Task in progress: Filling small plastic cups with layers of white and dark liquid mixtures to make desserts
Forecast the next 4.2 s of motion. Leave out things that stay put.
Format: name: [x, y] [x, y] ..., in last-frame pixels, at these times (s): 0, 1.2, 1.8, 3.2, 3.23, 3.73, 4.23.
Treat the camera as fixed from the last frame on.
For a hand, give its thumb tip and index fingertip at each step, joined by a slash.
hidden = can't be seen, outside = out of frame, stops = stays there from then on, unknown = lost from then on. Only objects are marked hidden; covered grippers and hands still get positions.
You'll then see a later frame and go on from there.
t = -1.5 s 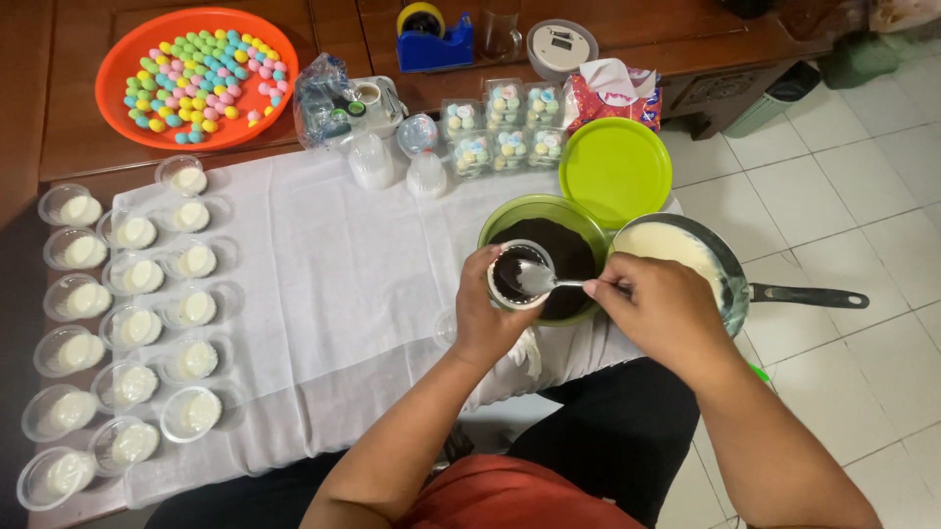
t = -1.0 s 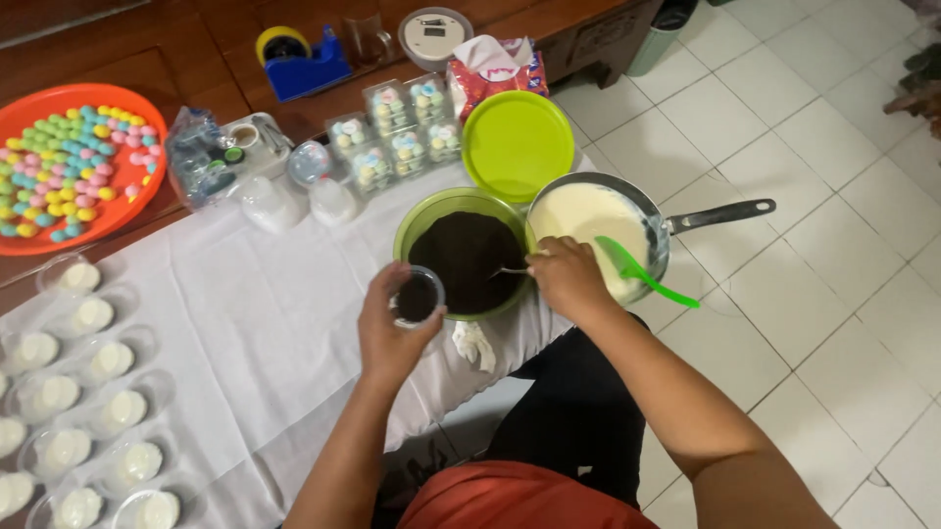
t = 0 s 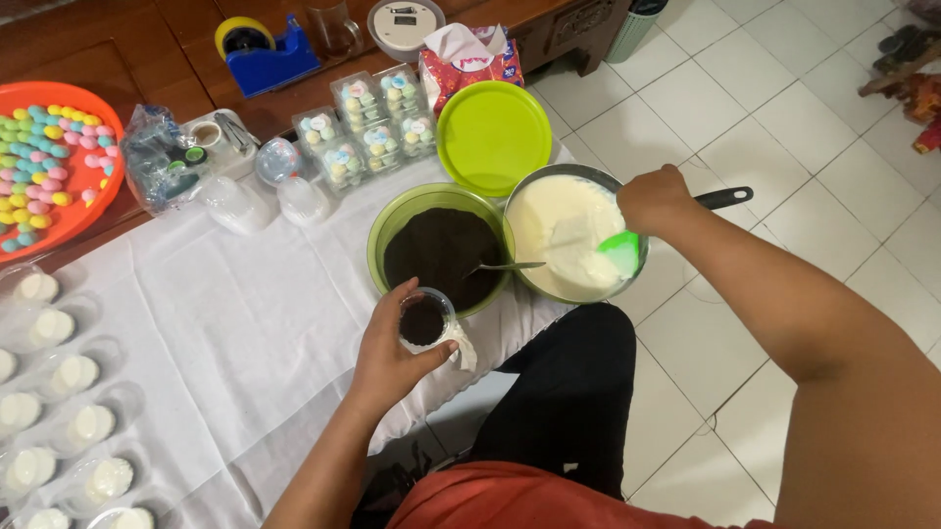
green plastic ladle: [623, 242] [610, 266] [677, 225] [608, 216] [604, 217] [635, 215] [598, 264]
small clear plastic cup: [423, 319] [446, 271] [553, 225] [552, 210] [550, 210] [558, 217] [466, 244]
left hand: [456, 349]/[416, 279] [469, 303]/[431, 240] [570, 252]/[552, 194] [573, 244]/[538, 187] [573, 243]/[539, 186] [580, 246]/[546, 182] [484, 278]/[442, 217]
right hand: [642, 206]/[646, 219] [634, 274]/[645, 287] [699, 249]/[710, 262] [650, 249]/[662, 258] [648, 249]/[660, 259] [656, 246]/[667, 261] [629, 283]/[638, 280]

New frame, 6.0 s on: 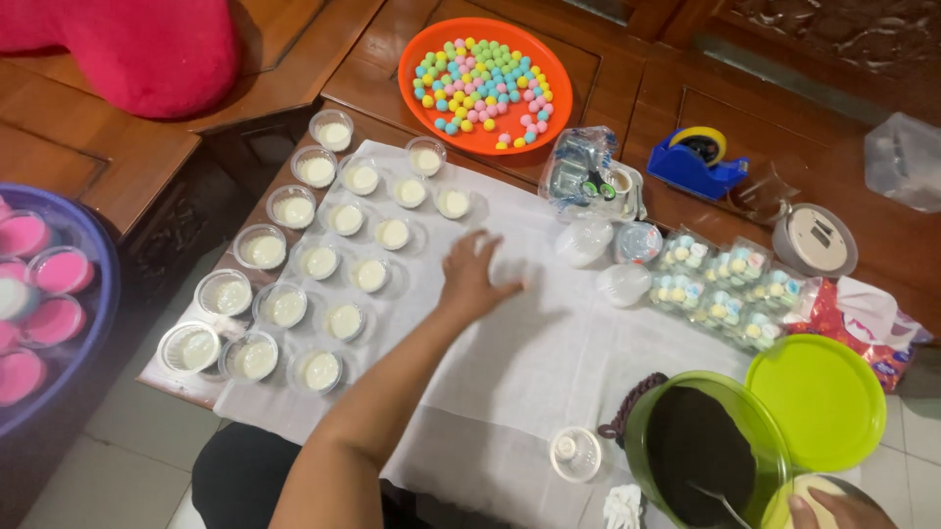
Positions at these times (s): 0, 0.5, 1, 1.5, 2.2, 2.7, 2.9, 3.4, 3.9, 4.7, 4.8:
metal spoon: [725, 504] [755, 517] [776, 481] [742, 491] outside outside outside outside outside outside outside
small clear plastic cup: [575, 453] [588, 464] [580, 465] [585, 457] [727, 477] [742, 507] [735, 500] [736, 493] [732, 486] [683, 476] [686, 482]
left hand: [521, 291]/[500, 245] [567, 501]/[604, 436] [566, 493]/[593, 445] [576, 493]/[588, 442] outside/[743, 458] outside/[774, 465] outside/[751, 483] outside/[748, 470] [748, 528]/[746, 461] outside/[709, 442] outside/[714, 447]

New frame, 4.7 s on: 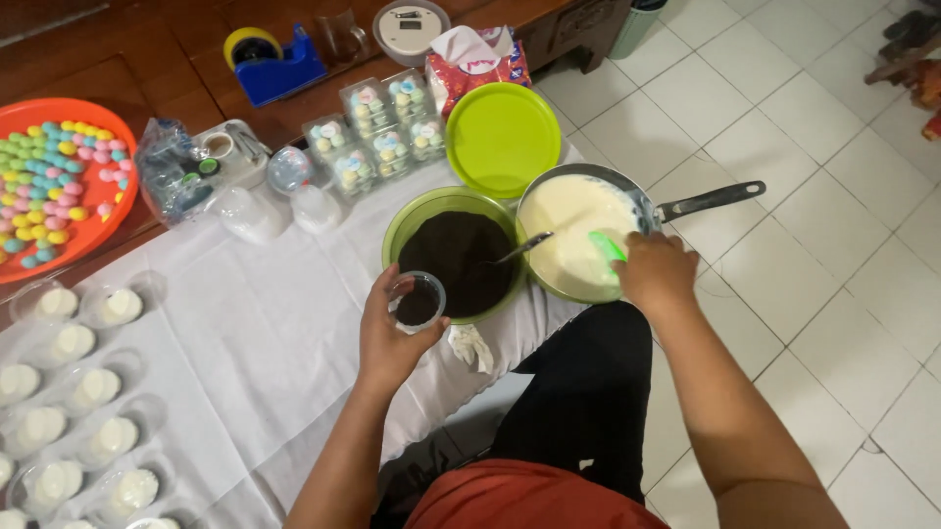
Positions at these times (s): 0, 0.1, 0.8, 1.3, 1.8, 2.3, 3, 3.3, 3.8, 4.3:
green plastic ladle: [615, 251] [621, 264] [624, 224] [639, 258] [639, 252] [660, 226] [624, 232] [637, 226] [656, 216] [615, 268]
small clear plastic cup: [416, 301] [423, 301] [434, 301] [453, 295] [513, 249] [577, 230] [562, 221] [563, 225] [575, 220] [455, 272]
left hand: [449, 324]/[394, 268] [454, 326]/[400, 266] [463, 331]/[413, 271] [476, 331]/[435, 266] [533, 286]/[499, 222] [594, 259]/[570, 205] [584, 256]/[561, 194] [584, 250]/[551, 200] [593, 252]/[566, 194] [494, 294]/[456, 237]
right hand: [612, 264]/[621, 247] [640, 278]/[651, 263] [648, 210]/[649, 222] [666, 250]/[667, 261] [666, 272]/[670, 278] [686, 252]/[693, 255] [664, 253]/[673, 259] [663, 251]/[674, 255] [674, 243]/[687, 258] [652, 290]/[651, 278]

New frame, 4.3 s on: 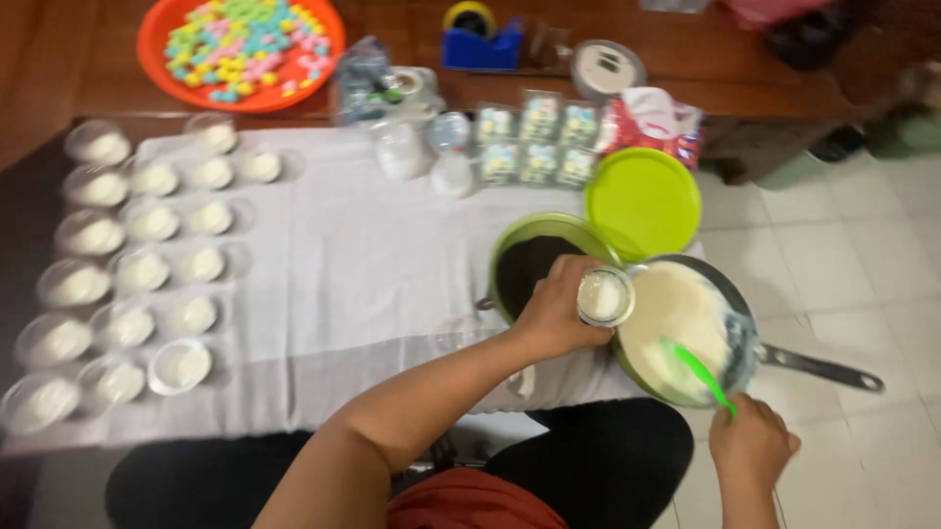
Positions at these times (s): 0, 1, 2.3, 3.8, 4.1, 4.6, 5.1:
metal spoon: [601, 285] [601, 285] [561, 292] [581, 298] [575, 305] stops
green plastic ladle: [701, 373] [737, 402] stops
small clear plastic cup: [603, 297] [253, 213] [268, 213] stops
small clear plastic cup: [459, 335] [459, 335] [445, 317] [549, 292] [543, 301] [535, 294] [532, 286]
left hand: [601, 334]/[594, 267] [279, 226]/[237, 209] [462, 343]/[448, 297] [563, 323]/[549, 257] [542, 329]/[542, 254] [548, 321]/[521, 247] [547, 315]/[519, 252]
right hand: [727, 413]/[732, 402] [666, 323]/[681, 310] [572, 295]/[573, 297] [606, 307]/[608, 306] [600, 319]/[603, 320] [591, 317]/[592, 319] [588, 314]/[589, 313]

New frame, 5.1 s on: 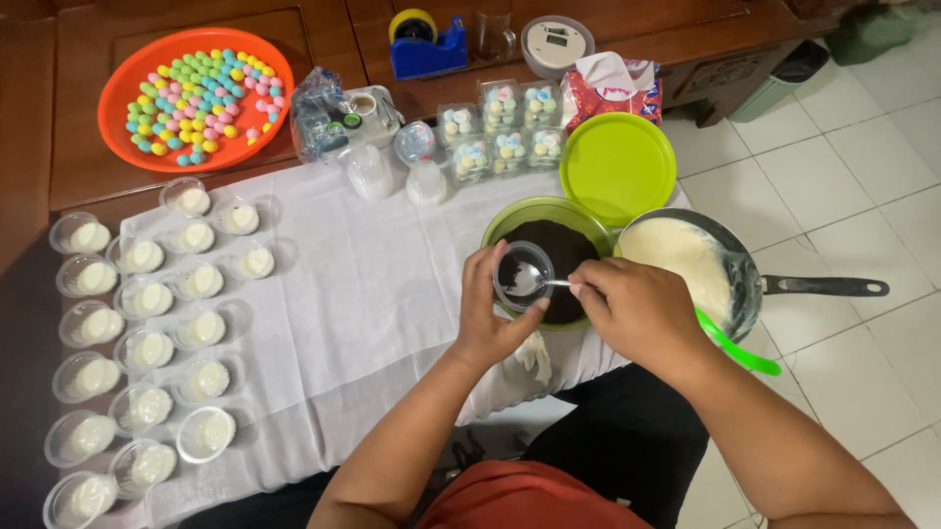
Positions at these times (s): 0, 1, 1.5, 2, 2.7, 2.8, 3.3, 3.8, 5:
metal spoon: [559, 284] [610, 265] [577, 286] [597, 292] stops
green plastic ladle: [728, 345] [728, 345] [728, 345] [724, 321] [742, 338] [731, 339] [794, 314] [857, 280] [806, 267]
small clear plastic cup: [522, 275] [488, 256] [459, 223] [525, 278] [551, 277] [560, 273] [651, 251] [705, 269] [679, 260]
left hand: [543, 300]/[500, 245] [516, 281]/[463, 218] [472, 242]/[466, 171] [534, 318]/[533, 242] [556, 314]/[547, 249] [566, 308]/[558, 244] [656, 288]/[650, 223] [709, 301]/[700, 245] [696, 289]/[682, 234]
right hand: [582, 291]/[584, 289] [638, 281]/[635, 277] [603, 294]/[597, 291] [733, 347]/[720, 329] [730, 347]/[734, 352] [715, 350]/[723, 357] [774, 349]/[781, 357] [813, 327]/[818, 333] [783, 319]/[786, 328]

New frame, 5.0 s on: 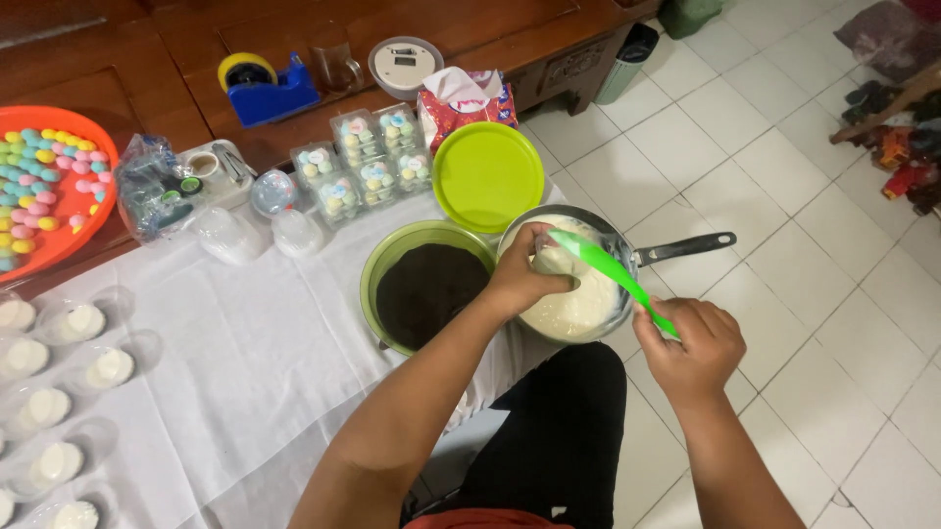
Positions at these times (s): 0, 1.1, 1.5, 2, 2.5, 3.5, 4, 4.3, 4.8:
metal spoon: [500, 298] [500, 298] [500, 298] [500, 298] [479, 305] [437, 305] [431, 308] [433, 315] [454, 318]
green plastic ladle: [612, 269] [595, 296] [546, 334] stops
small clear plastic cup: [553, 257] [484, 276] [185, 396] [103, 425] stops
stack of clear plastic cups: [229, 235] [229, 235] [229, 235] [229, 235] [229, 235] [223, 238] [264, 292] [304, 358] [311, 355]
left hand: [574, 281]/[552, 229] [497, 310]/[469, 244] [220, 403]/[152, 384] [138, 423]/[72, 438] [387, 412]/[358, 361] [227, 257]/[214, 232] [245, 305]/[239, 290] [294, 378]/[278, 353] [306, 389]/[285, 342]
right hand: [646, 295]/[649, 304] [625, 320]/[631, 314] [571, 305]/[577, 288] [513, 317]/[518, 297] [493, 308]/[494, 306] [454, 309]/[450, 304] [455, 315]/[450, 310] [453, 318]/[449, 313] [475, 319]/[470, 318]

